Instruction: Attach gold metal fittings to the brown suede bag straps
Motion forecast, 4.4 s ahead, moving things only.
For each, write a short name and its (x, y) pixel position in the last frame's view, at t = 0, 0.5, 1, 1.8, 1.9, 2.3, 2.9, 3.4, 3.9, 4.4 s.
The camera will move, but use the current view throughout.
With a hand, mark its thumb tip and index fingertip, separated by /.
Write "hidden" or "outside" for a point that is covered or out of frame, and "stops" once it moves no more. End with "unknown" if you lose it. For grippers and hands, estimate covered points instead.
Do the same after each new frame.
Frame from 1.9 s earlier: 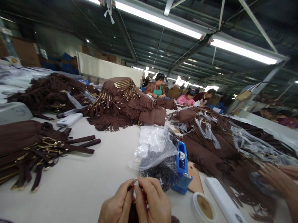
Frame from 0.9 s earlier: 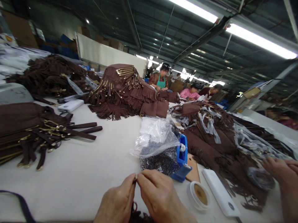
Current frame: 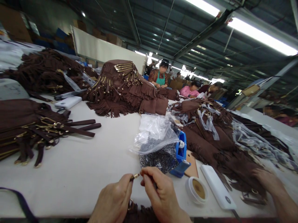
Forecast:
brown suede fringed bag with strap: (137, 212) (134, 214) (133, 215) (138, 216) (139, 217) (139, 220) outside outside outside outside
small gold metal fitting: (136, 176) (136, 177) (134, 177) (136, 184) (138, 187) (137, 191) (138, 199) (139, 207) (137, 209) (133, 198)
left hand: (126, 181)/(133, 185) (135, 181)/(133, 196) (134, 181)/(129, 195) (127, 194)/(134, 194) (129, 194)/(136, 193) (125, 202)/(134, 202) (123, 208)/(135, 205) (127, 216)/outside (133, 211)/outside (135, 197)/(133, 209)
right hand: (145, 176)/(139, 174) (143, 176)/(138, 180) (141, 179)/(134, 181) (139, 182)/(133, 187) (140, 181)/(135, 188) (145, 193)/(135, 196) (142, 195)/(139, 198) (144, 201)/(138, 207) (142, 206)/(139, 210) (141, 195)/(139, 206)

